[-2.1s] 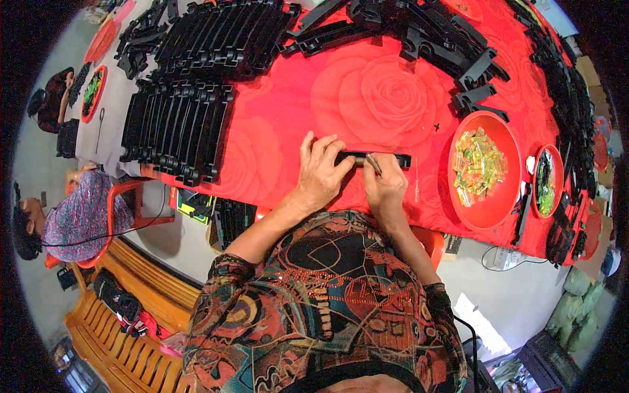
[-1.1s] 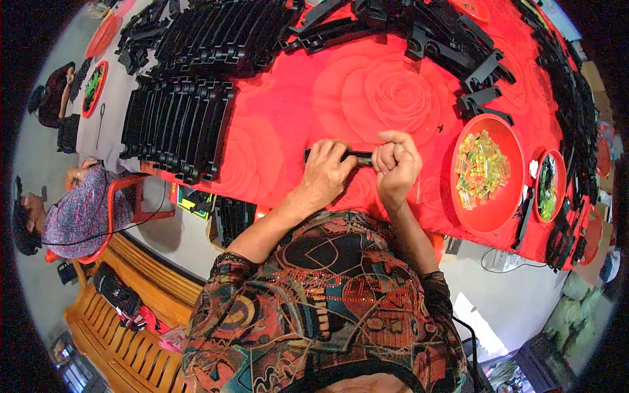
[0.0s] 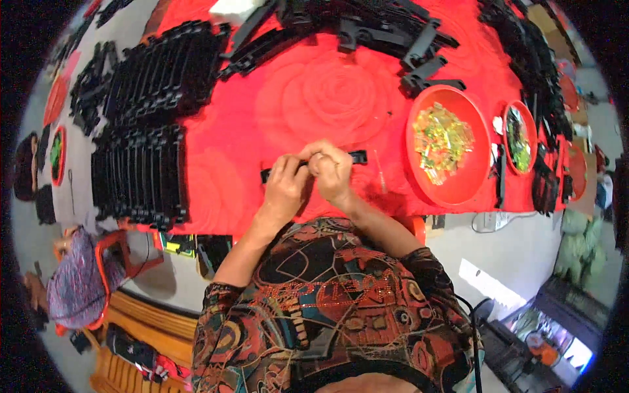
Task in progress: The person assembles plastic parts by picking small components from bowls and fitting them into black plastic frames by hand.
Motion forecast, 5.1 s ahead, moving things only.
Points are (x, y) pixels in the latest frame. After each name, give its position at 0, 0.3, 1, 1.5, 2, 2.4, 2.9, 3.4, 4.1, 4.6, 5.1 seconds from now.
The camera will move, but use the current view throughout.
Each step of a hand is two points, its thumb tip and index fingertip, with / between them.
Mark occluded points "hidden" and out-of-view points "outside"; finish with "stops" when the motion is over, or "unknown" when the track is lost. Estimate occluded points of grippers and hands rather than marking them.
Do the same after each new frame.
right hand: (320, 155)/(303, 154) (330, 157)/(321, 152) (424, 158)/(433, 152) (422, 157)/(430, 155) (457, 157)/(460, 158) (414, 154)/(417, 156) (451, 159)/(452, 160) (446, 155)/(452, 158) (444, 165)/(436, 154) (448, 153)/(445, 144) (438, 143)/(434, 133)

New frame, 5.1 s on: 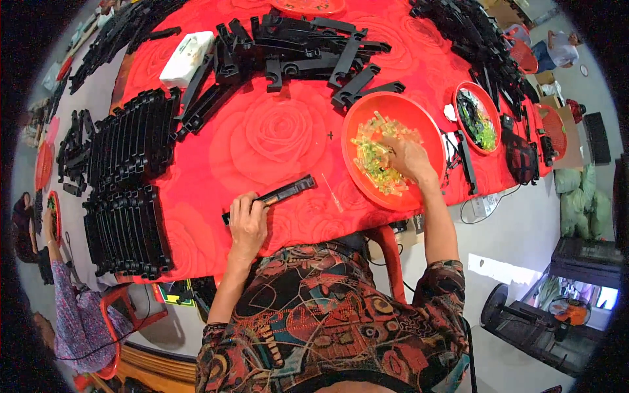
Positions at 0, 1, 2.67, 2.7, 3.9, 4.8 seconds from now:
thin metal hand tool: hidden hidden (316, 218) (315, 218) (293, 188) (283, 193)
small black plastic clip: hidden hidden (290, 228) (290, 228) (269, 201) hidden
left hand: (264, 208)/(260, 206) (265, 205)/(261, 203) (284, 229)/(283, 230) (284, 229)/(283, 230) (253, 219)/(244, 204) (266, 205)/(253, 198)
right hand: (388, 149)/(383, 141) (391, 137)/(381, 124) (295, 224)/(301, 221) (295, 224)/(301, 222) (277, 196)/(291, 195) (277, 197)/(286, 193)

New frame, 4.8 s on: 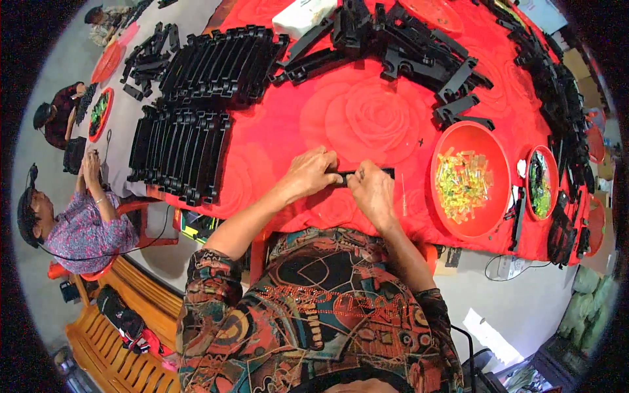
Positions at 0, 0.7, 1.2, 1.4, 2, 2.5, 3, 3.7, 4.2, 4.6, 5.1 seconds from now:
black plastic frame with orange vial: (345, 179) (347, 178) (353, 177) (353, 177) (353, 177) (354, 178) (354, 178) (352, 177) (212, 141) (141, 145) (146, 137)
thin metal hand tool: (359, 175) (359, 177) (389, 177) (383, 177) (382, 176) (383, 177) (383, 177) (386, 174) (400, 179) (384, 192) (385, 201)
left hand: (338, 180)/(327, 168) (339, 180)/(328, 169) (340, 177)/(332, 168) (341, 177)/(337, 167) (342, 180)/(341, 169) (350, 178)/(342, 169) (350, 179)/(341, 171) (349, 187)/(342, 172) (218, 151)/(207, 142) (153, 150)/(141, 146) (156, 143)/(146, 142)
right hand: (352, 176)/(362, 177) (352, 177)/(362, 177) (406, 166)/(399, 161) (398, 167)/(391, 173) (381, 172)/(381, 172) (382, 174)/(382, 173) (378, 175)/(381, 175) (382, 168)/(384, 168) (406, 170)/(405, 172) (389, 180)/(388, 186) (388, 191)/(387, 197)

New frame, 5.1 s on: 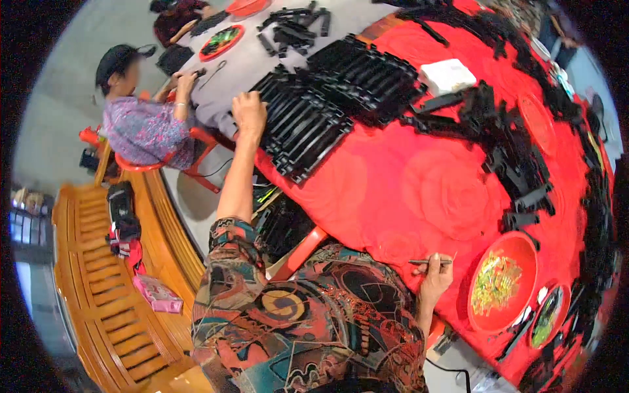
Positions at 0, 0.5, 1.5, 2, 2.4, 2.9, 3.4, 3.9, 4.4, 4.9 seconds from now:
thin metal hand tool: (430, 261) (453, 283) hidden hidden hidden hidden hidden hidden hidden hidden
red bowl of yellow vials: (502, 282) (502, 282) (501, 272) (553, 253) (562, 247) stops
red bowl of black and green parts: (547, 316) (547, 316) (547, 316) (547, 316) (547, 316) (547, 300) (548, 315) (547, 271) (467, 207) (436, 205)
left hand: (263, 103)/(255, 96) (414, 211)/(415, 206) (402, 212)/(403, 209) (404, 212)/(403, 210) (405, 211)/(403, 209) (403, 210)/(402, 209) (407, 216)/(405, 213) (404, 213)/(402, 211) (411, 220)/(406, 215) (386, 202)/(389, 202)
right hand: (437, 255)/(434, 259) (451, 276)/(450, 272) (491, 313)/(490, 313) (540, 277)/(537, 275) (543, 277)/(541, 278) (533, 326)/(532, 325) (534, 330)/(528, 330) (533, 314)/(527, 315) (470, 250)/(465, 254) (456, 260)/(455, 263)

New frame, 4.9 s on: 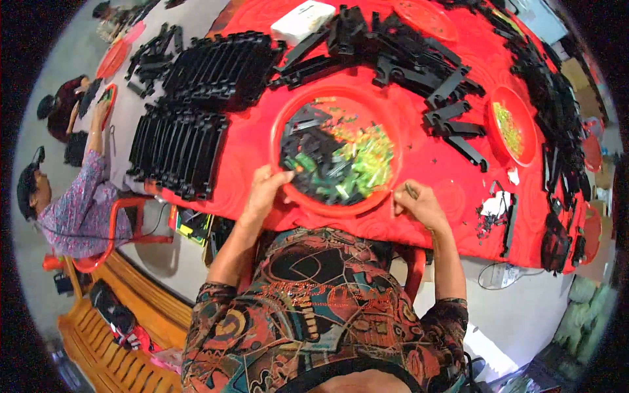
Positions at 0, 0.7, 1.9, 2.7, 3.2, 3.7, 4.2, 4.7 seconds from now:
thin metal hand tool: hidden hidden hidden hidden hidden hidden (355, 251) (327, 280)
red bowl of black and green parts: (336, 150) (369, 158) (407, 143) (405, 140) (401, 123) (396, 129) stops
left hand: (291, 173)/(296, 171) (304, 152)/(307, 154) (364, 151)/(356, 148) (359, 141)/(347, 129) (360, 118)/(352, 102) (325, 214)/(314, 182) (326, 219)/(316, 188) (330, 213)/(319, 184)
right hand: (397, 191)/(398, 195) (434, 114)/(433, 87) (454, 152)/(460, 159) (446, 166)/(448, 168) (435, 157)/(436, 168) (394, 185)/(395, 188) (336, 266)/(322, 253) outside

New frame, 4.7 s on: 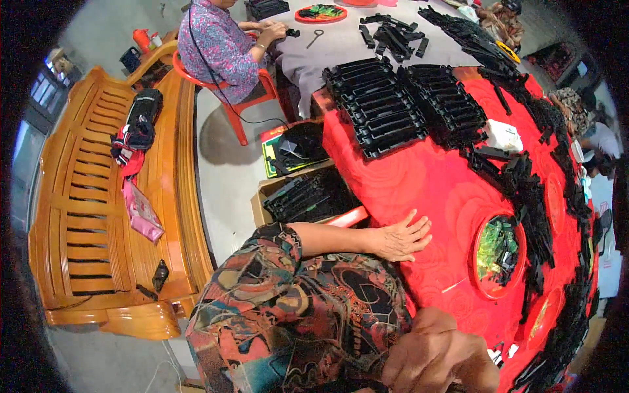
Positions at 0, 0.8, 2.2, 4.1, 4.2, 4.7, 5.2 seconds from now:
thin metal hand tool: (438, 294) (393, 295) hidden hidden hidden hidden hidden
black slotted plastic frame: (486, 170) (486, 170) (486, 170) (482, 176) (481, 177) (484, 184) (450, 209)
black plastic frame: (526, 305) (526, 305) (526, 305) (526, 305) (529, 297) (541, 267) (526, 285)
left hand: (412, 261)/(429, 237) (415, 259)/(431, 236) (405, 252)/(414, 243) (469, 173)/(470, 170) (473, 180)/(476, 176) (473, 192)/(472, 180) (436, 210)/(441, 198)
right hand: (449, 385)/(448, 370) (367, 287)/(361, 281) (466, 276)/(473, 283) (522, 261)/(533, 247) (523, 265)/(534, 253) (544, 259)/(554, 254) (514, 296)/(524, 283)

